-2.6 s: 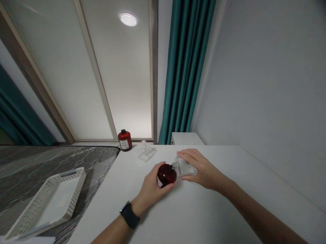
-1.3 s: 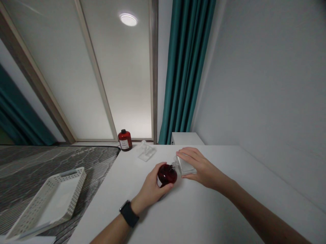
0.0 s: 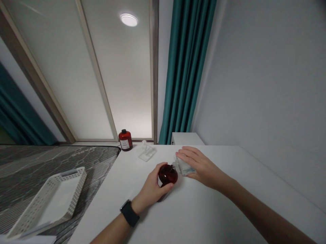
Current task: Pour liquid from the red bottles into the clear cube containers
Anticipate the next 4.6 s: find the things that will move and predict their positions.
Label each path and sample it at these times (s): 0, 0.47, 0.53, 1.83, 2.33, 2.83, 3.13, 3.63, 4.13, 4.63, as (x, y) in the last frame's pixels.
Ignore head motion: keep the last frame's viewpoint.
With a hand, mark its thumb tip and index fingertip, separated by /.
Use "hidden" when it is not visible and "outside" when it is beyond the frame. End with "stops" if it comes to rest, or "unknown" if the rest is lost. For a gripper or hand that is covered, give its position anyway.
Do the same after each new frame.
right hand: (184, 171)/(175, 155) (185, 171)/(174, 155) (185, 171)/(174, 155) (188, 168)/(175, 157) (189, 168)/(175, 157) (187, 167)/(174, 157) (187, 167)/(174, 158) (187, 167)/(174, 159) (188, 167)/(175, 157) (187, 164)/(174, 158)

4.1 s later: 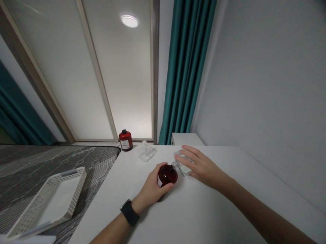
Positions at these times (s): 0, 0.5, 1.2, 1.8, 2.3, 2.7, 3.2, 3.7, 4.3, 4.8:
right hand: (188, 167)/(175, 157) (187, 164)/(174, 159) (184, 164)/(173, 158) (183, 163)/(173, 157) (185, 161)/(172, 158) (184, 161)/(172, 158) (184, 162)/(172, 159) (185, 162)/(173, 158) (181, 167)/(183, 148) (181, 163)/(185, 152)

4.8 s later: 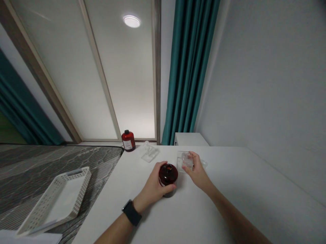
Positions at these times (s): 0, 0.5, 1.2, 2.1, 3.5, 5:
dark red bottle: (168, 178) (168, 180) (168, 180) (168, 178) (177, 166) (177, 166)
clear cube container: (185, 161) (187, 163) (171, 149) (162, 142) (174, 143) (177, 143)
left hand: (175, 186)/(168, 163) (159, 163)/(160, 160) (166, 147)/(165, 136) (159, 137)/(159, 134) (171, 143)/(166, 135) (174, 152)/(172, 134)
right hand: (185, 164)/(189, 153) (184, 167)/(192, 156) (169, 159)/(175, 140) (170, 190)/(162, 167) (182, 146)/(182, 141) (181, 151)/(181, 133)

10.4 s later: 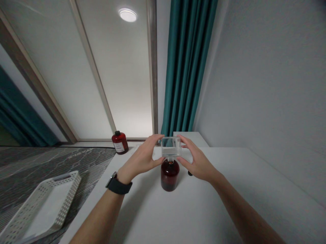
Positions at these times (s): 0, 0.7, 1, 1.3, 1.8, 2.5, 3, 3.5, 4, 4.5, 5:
left hand: (164, 157)/(166, 137) (164, 157)/(167, 137) (164, 157)/(167, 137) (164, 157)/(167, 138) (164, 157)/(167, 138) (163, 157)/(167, 139) (163, 157)/(167, 141) (163, 158)/(168, 143) (162, 158)/(168, 145) (164, 157)/(168, 136) (166, 157)/(166, 135)
right hand: (178, 157)/(177, 135) (178, 158)/(177, 136) (178, 158)/(177, 136) (178, 158)/(177, 136) (178, 158)/(178, 136) (179, 159)/(178, 137) (179, 160)/(178, 139) (179, 162)/(177, 141) (179, 162)/(177, 143) (179, 158)/(177, 137) (178, 157)/(178, 136)

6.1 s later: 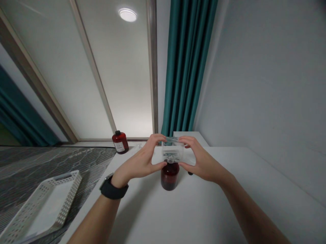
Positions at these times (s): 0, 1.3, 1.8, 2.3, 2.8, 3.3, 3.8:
dark red bottle: (170, 176) (170, 176) (170, 175) (170, 167) (171, 161) stops
clear cube container: (173, 149) (160, 141) (147, 157) (146, 163) (153, 170) (161, 179) (165, 184)
left hand: (166, 163)/(169, 141) (156, 140)/(152, 135) (142, 155)/(140, 149) (141, 162)/(140, 158) (147, 168)/(145, 161) (156, 175)/(156, 168) (160, 192)/(160, 171)
right hand: (180, 163)/(177, 141) (179, 155)/(179, 138) (172, 176)/(170, 143) (172, 167)/(172, 143) (173, 159)/(179, 140) (167, 195)/(172, 169) (170, 190)/(174, 163)

